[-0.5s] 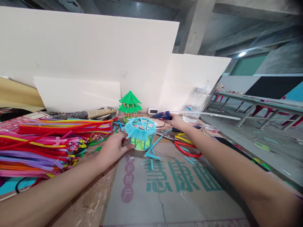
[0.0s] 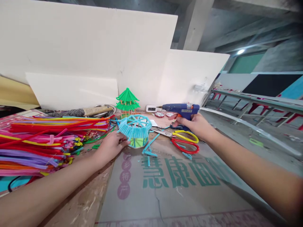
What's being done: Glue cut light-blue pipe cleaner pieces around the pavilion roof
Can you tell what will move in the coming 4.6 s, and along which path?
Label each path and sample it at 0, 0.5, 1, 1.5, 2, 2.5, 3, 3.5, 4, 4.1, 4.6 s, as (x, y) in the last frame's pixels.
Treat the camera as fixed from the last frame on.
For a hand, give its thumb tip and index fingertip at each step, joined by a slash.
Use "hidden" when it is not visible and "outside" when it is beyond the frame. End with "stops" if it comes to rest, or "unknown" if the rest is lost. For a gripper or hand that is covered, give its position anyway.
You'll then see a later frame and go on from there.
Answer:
dark blue hot glue gun: (182, 110) (179, 127) (176, 130) (175, 130) (175, 132) (174, 132) (174, 133) (174, 134) (175, 132) stops
right hand: (175, 118)/(174, 124) (171, 134)/(169, 136) (169, 136)/(165, 132) (168, 136)/(164, 130) (167, 138)/(166, 136) (167, 139)/(167, 138) (167, 140)/(167, 139) (167, 140)/(167, 139) (168, 138)/(165, 134) stops

